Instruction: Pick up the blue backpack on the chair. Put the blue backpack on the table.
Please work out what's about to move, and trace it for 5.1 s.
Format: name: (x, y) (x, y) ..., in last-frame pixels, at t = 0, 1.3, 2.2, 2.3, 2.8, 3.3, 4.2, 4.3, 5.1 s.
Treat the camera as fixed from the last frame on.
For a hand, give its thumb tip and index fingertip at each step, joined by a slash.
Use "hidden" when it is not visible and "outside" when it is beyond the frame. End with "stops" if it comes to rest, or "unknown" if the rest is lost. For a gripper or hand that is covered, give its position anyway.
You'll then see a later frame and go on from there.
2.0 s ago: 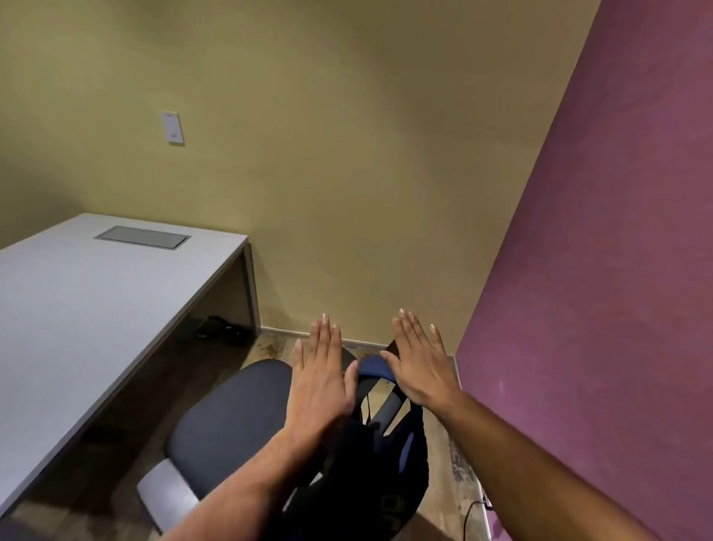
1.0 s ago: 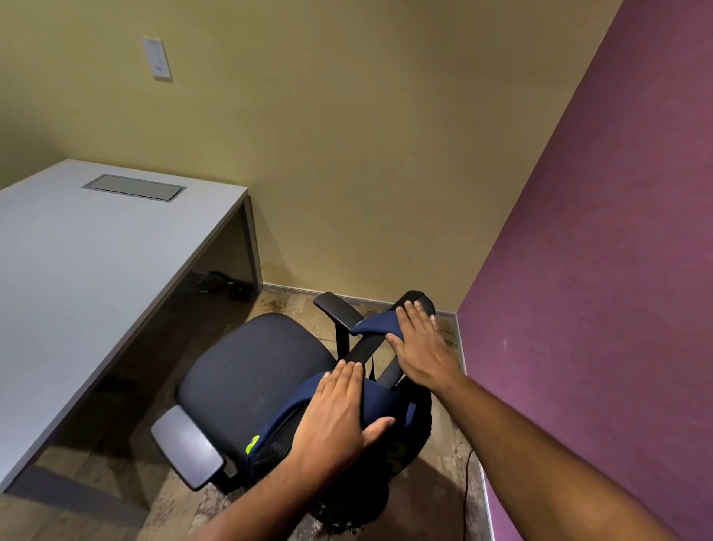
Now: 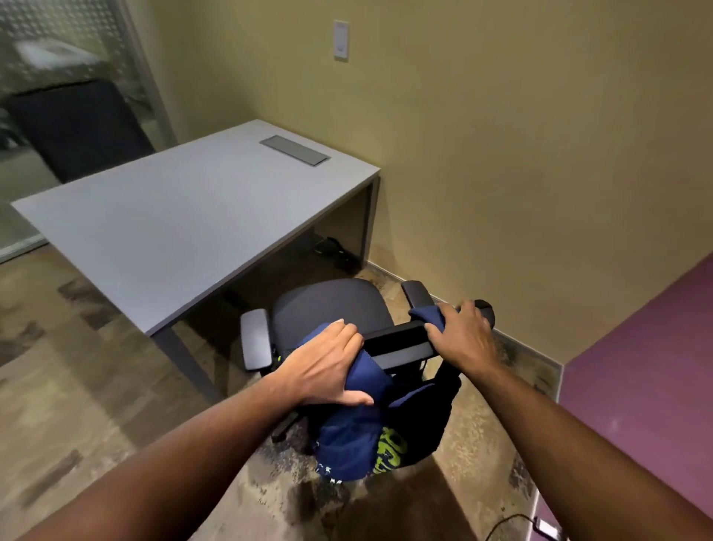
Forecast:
blue backpack with green lettering: (377, 424) (505, 445) (450, 468) (449, 469) (505, 427) (577, 373) (590, 275) (579, 264) (511, 201)
black office chair with armrests: (345, 346) (315, 329) stops
left hand: (376, 396)/(350, 348) (413, 436)/(390, 381) (430, 395)/(429, 392) (435, 392)/(434, 391) (499, 360)/(492, 361) (562, 311)/(559, 310) (545, 225)/(540, 229) (537, 216)/(531, 220) (476, 181)/(476, 183)
right hand: (429, 322)/(440, 304) (479, 296)/(493, 312) (510, 409)/(501, 335) (504, 412)/(502, 335) (540, 352)/(524, 322) (631, 320)/(612, 310) (600, 233)/(592, 231) (589, 225)/(583, 222) (513, 184)/(512, 184)

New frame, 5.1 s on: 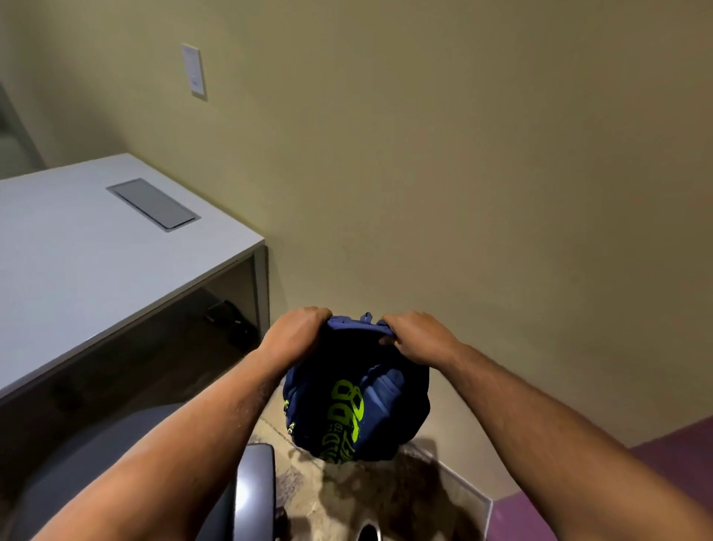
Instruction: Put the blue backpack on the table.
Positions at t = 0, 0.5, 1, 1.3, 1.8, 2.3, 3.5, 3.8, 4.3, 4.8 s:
blue backpack with green lettering: (355, 390) (326, 346) (294, 287) (267, 246) (214, 184) (190, 166) (203, 186) (201, 184) (193, 173) (193, 173)
left hand: (321, 327)/(323, 329) (301, 276)/(304, 269) (263, 218)/(258, 214) (223, 148)/(221, 145) (159, 60)/(157, 58) (146, 44)/(147, 40) (182, 106)/(181, 76) (181, 113)/(177, 92) (201, 137)/(191, 121) (241, 172)/(228, 154)
right hand: (381, 335)/(382, 331) (359, 274)/(352, 273) (326, 204)/(313, 200) (288, 145)/(282, 143) (219, 70)/(227, 76) (193, 53)/(198, 59) (207, 116)/(211, 96) (212, 127)/(217, 104) (233, 145)/(236, 128) (275, 176)/(275, 158)

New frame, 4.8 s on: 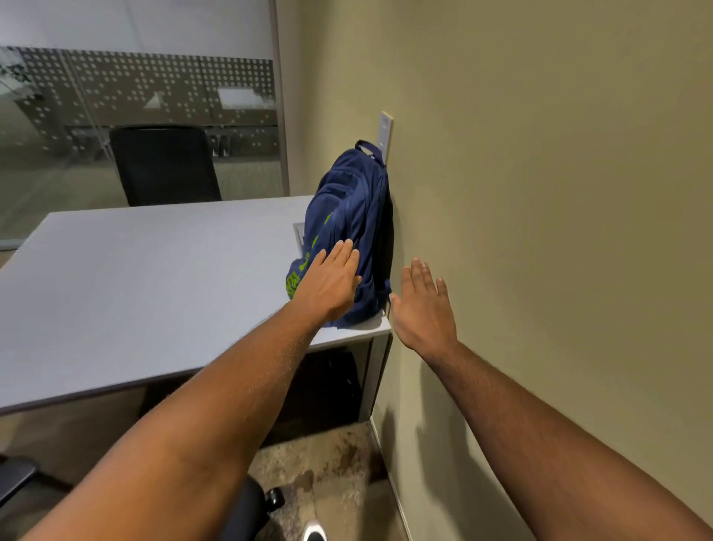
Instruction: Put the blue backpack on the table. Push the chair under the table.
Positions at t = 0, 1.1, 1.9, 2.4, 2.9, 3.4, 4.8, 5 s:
black office chair with armrests: (239, 513) (239, 513) (239, 513) (239, 513) (239, 513) (239, 513) outside outside
left hand: (357, 274)/(353, 247) (272, 435)/(276, 378) outside/(19, 501) outside outside outside outside outside
right hand: (396, 291)/(410, 265) (326, 457)/(358, 406) outside outside outside unknown

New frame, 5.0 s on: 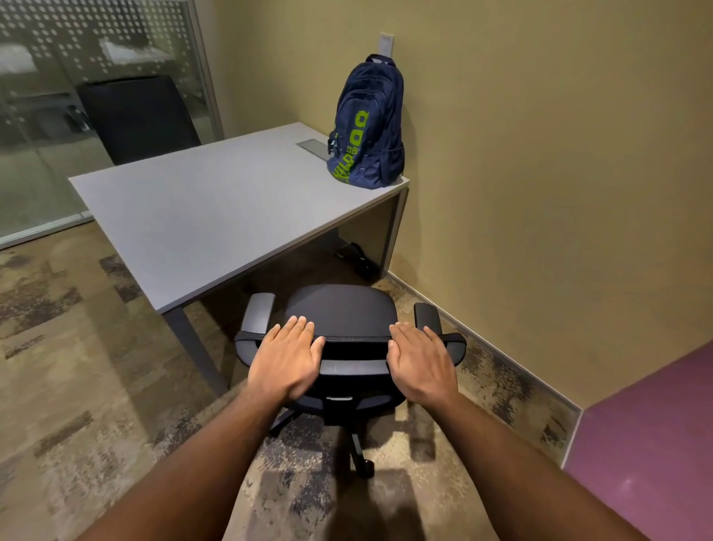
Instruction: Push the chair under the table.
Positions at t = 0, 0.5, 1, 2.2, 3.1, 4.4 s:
black office chair with armrests: (346, 359) (342, 356) (334, 347) (311, 311) (307, 288) (309, 273)
left hand: (319, 336)/(310, 319) (314, 334)/(310, 329) (318, 317)/(313, 323) (298, 247)/(296, 266) (299, 213)/(299, 229) (309, 198)/(301, 202)
right hand: (393, 341)/(393, 327) (392, 333)/(389, 321) (391, 313)/(386, 303) (357, 242)/(351, 242) (352, 199)/(351, 208) (349, 175)/(342, 180)

